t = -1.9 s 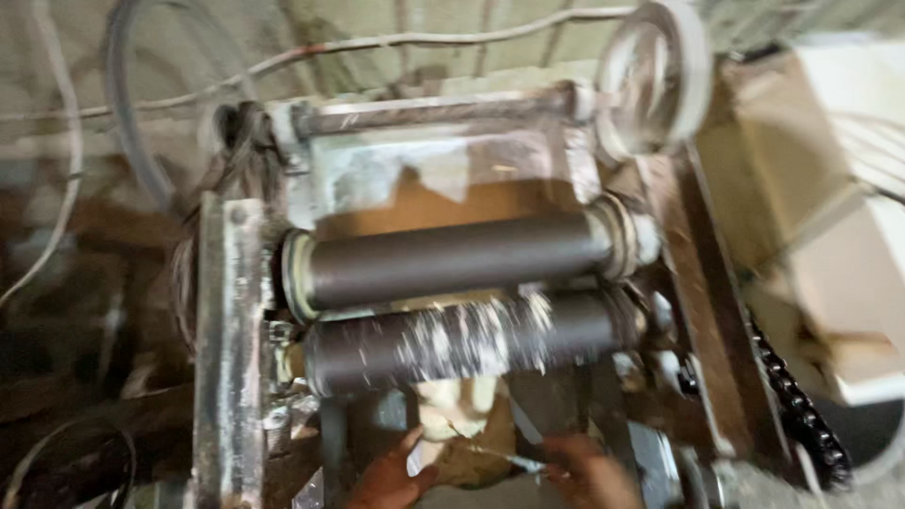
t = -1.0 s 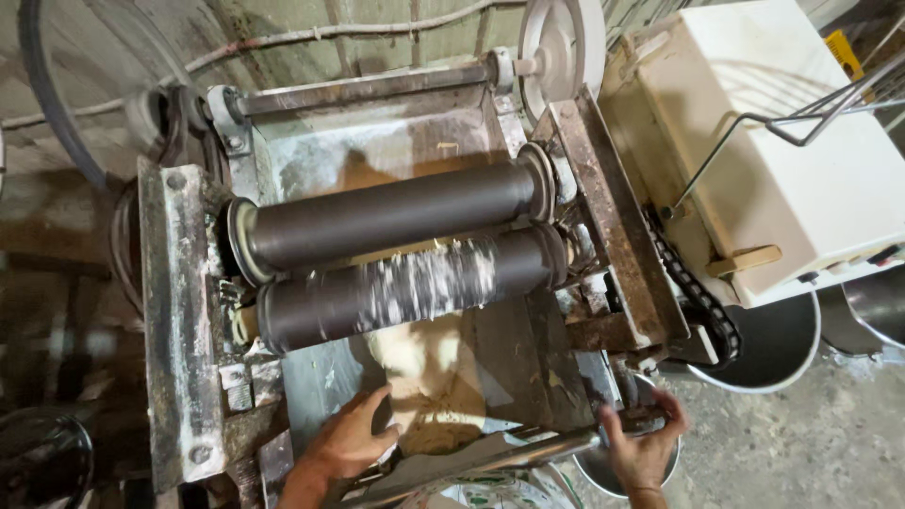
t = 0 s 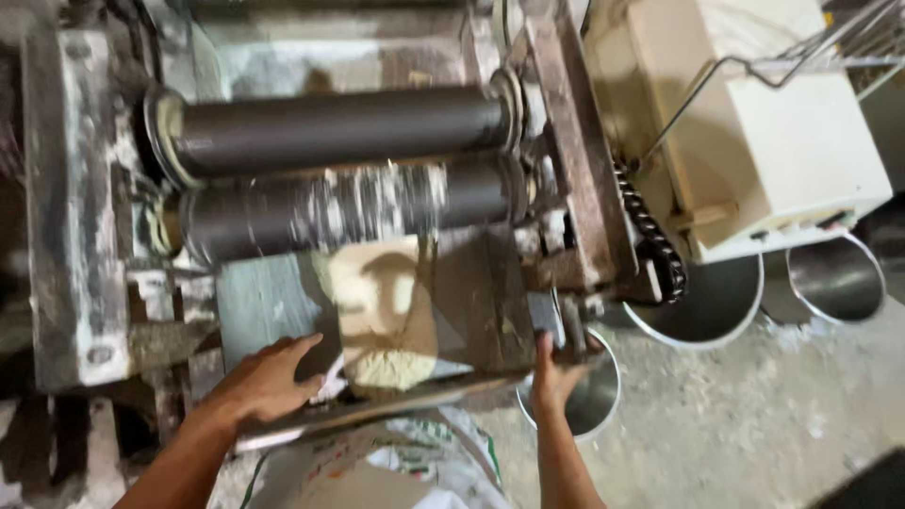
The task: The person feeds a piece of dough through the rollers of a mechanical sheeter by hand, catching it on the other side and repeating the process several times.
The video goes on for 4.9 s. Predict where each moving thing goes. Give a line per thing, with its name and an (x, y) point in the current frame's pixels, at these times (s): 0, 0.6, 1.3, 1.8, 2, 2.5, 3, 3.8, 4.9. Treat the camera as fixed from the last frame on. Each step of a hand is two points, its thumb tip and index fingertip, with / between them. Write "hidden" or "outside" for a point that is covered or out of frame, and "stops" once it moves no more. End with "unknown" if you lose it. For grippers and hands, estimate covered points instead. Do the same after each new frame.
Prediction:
pale dough piece: (382, 314) (382, 314) (382, 314) (382, 314) (382, 314) (382, 314) (382, 314) (374, 341) (398, 275)
dark metal adjustment knob: (577, 356) (586, 331) (610, 321) (616, 327) (594, 324) hidden hidden hidden hidden
dark metal adjustment knob: hidden hidden hidden hidden hidden (127, 475) (168, 447) (168, 460) (168, 460)
left hand: (323, 379)/(317, 331) (355, 380)/(348, 336) (515, 347)/(526, 317) (541, 348)/(551, 331) (506, 345)/(514, 319) (79, 458)/(85, 457) (122, 429)/(123, 427) (376, 362)/(377, 360) (360, 274)/(357, 287)
right hand: (544, 336)/(585, 332) (595, 351)/(606, 344) (628, 327)/(613, 336) (635, 340)/(613, 339) (596, 320)/(571, 322) (462, 301)/(457, 319) (407, 310)/(407, 312) (368, 304)/(362, 308) (416, 235)/(413, 244)

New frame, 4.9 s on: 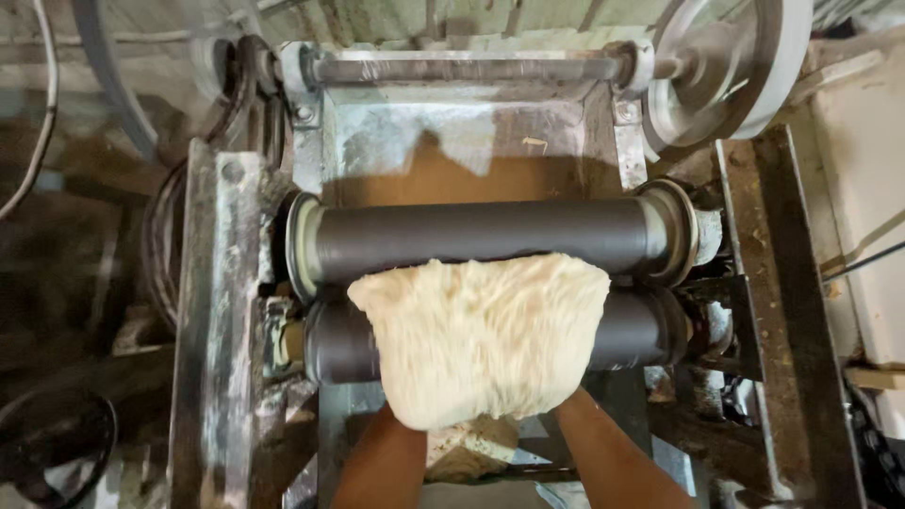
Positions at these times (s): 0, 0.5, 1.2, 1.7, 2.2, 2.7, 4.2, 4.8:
pale dough piece: (481, 339) (480, 320) (515, 322) (501, 339) (486, 287) (483, 288) (496, 307) (503, 340)
left hand: (458, 374)/(452, 384) (456, 354)/(449, 353) (439, 341)/(444, 339) (459, 322)/(478, 322) (433, 368)/(469, 366) (389, 416)/(441, 388) (403, 358)/(415, 347) (378, 333)/(380, 328)
right hand: (517, 325)/(510, 329) (509, 339)/(497, 339) (531, 330)/(517, 333) (523, 317)/(507, 323) (538, 391)/(506, 387) (596, 437)/(539, 404) (545, 354)/(537, 355) (554, 319)/(546, 320)

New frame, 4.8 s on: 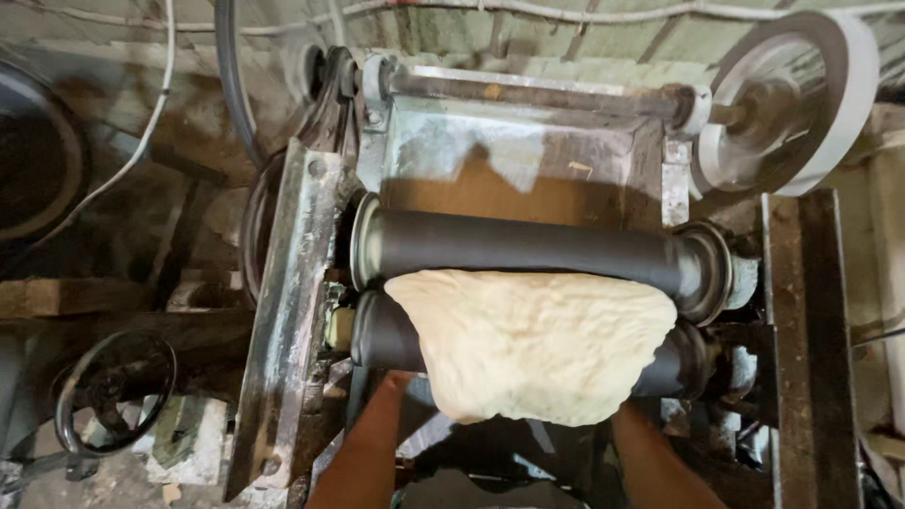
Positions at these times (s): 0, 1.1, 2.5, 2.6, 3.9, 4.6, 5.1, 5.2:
pale dough piece: (530, 344) (516, 345) (521, 330) (525, 325) (494, 320) (504, 314) (525, 332) (529, 334)
left hand: (417, 319)/(418, 314) (450, 373)/(468, 368) (446, 316)/(465, 313) (452, 327)/(470, 320) (444, 316)/(460, 310) (405, 390)/(417, 375) (449, 321)/(469, 314) (446, 339)/(464, 328)
right hand: (592, 332)/(582, 332) (571, 417)/(559, 398) (580, 337)/(561, 334) (578, 342)/(559, 337) (575, 357)/(558, 353) (620, 379)/(603, 369) (587, 353)/(566, 340) (603, 364)/(579, 344)

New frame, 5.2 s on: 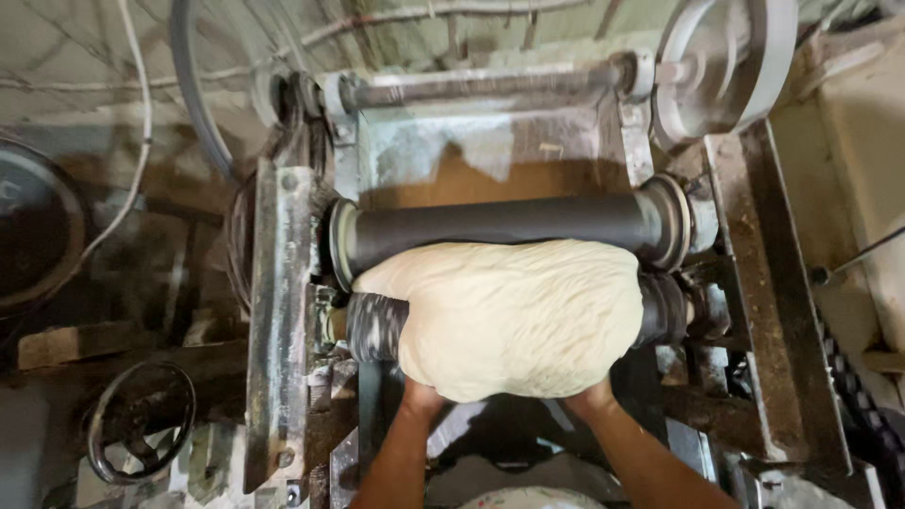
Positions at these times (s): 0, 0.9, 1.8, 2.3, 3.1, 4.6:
pale dough piece: (509, 318) (520, 319) (520, 309) (501, 339) (528, 335) (501, 310)
left hand: (429, 335)/(447, 323) (442, 354)/(460, 360) (397, 370)/(410, 357) (450, 289)/(463, 288) (450, 354)/(468, 350) (432, 335)/(447, 321)
right hand: (583, 336)/(559, 321) (570, 319)/(557, 318) (615, 333)/(605, 328) (574, 291)/(562, 293) (595, 378)/(565, 375) (570, 335)/(552, 325)

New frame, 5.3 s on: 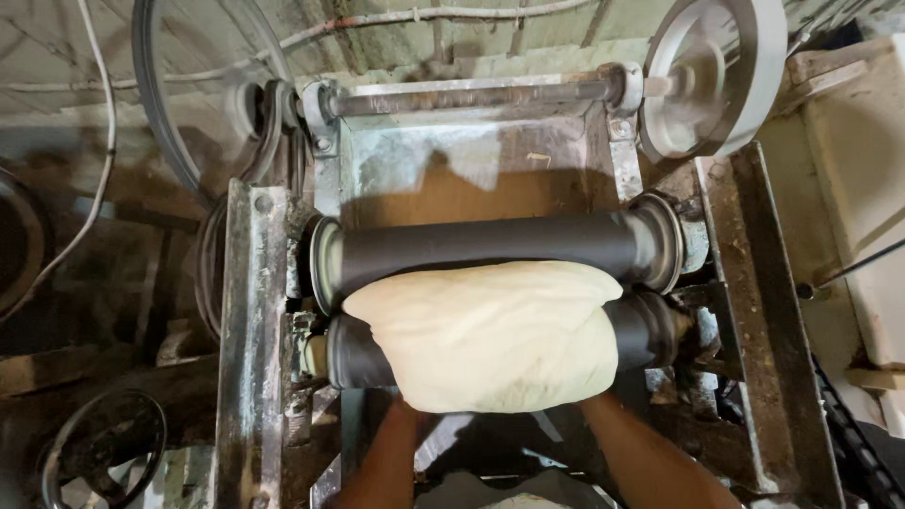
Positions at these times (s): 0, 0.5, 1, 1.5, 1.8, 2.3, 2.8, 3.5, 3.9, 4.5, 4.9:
pale dough piece: (492, 334) (505, 342) (502, 325) (513, 319) (506, 325) (493, 331) (482, 333) (487, 340) (486, 349) (503, 330) (503, 318)
left hand: (422, 343)/(442, 338) (422, 385)/(434, 363) (398, 408)/(402, 403) (440, 338)/(453, 327) (419, 384)/(441, 363) (404, 331)/(403, 334) (441, 327)/(452, 333) (416, 379)/(437, 368) (412, 380)/(391, 375) (425, 289)/(434, 300) (446, 341)/(457, 351)
right hand: (558, 329)/(543, 332) (575, 372)/(551, 354) (586, 373)/(574, 371) (565, 332)/(544, 326) (590, 365)/(564, 348) (591, 312)/(579, 310) (567, 350)/(556, 351) (580, 388)/(556, 378) (594, 379)/(583, 375) (556, 298)/(556, 300) (557, 353)/(551, 354)

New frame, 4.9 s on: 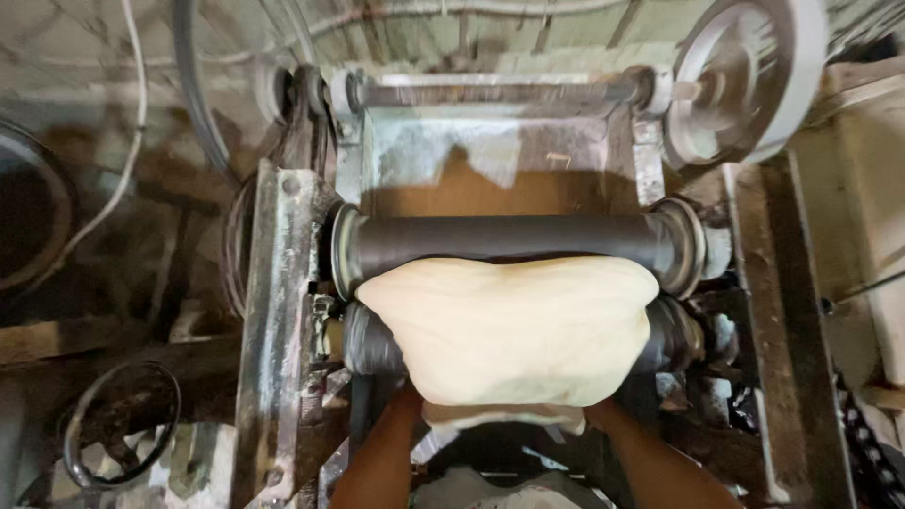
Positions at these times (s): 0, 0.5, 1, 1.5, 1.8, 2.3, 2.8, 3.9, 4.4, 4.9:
pale dough piece: (509, 334) (509, 348) (513, 371) (513, 327) (513, 341) (512, 348) (515, 375) (503, 326) (510, 320) (518, 322)
left hand: (451, 356)/(461, 366) (441, 403)/(456, 403) (428, 393)/(421, 382) (397, 378)/(403, 378) (433, 302)/(443, 303) (443, 382)/(452, 378) (414, 398)/(448, 382) (436, 365)/(437, 347) (385, 411)/(390, 397) (429, 330)/(445, 324)
right hand: (563, 371)/(557, 372) (579, 401)/(566, 398) (614, 385)/(604, 388) (598, 348)/(591, 349) (567, 323)/(559, 326) (559, 395)/(548, 392) (618, 396)/(589, 371) (577, 357)/(558, 342) (632, 396)/(617, 382) (577, 357)/(566, 354)

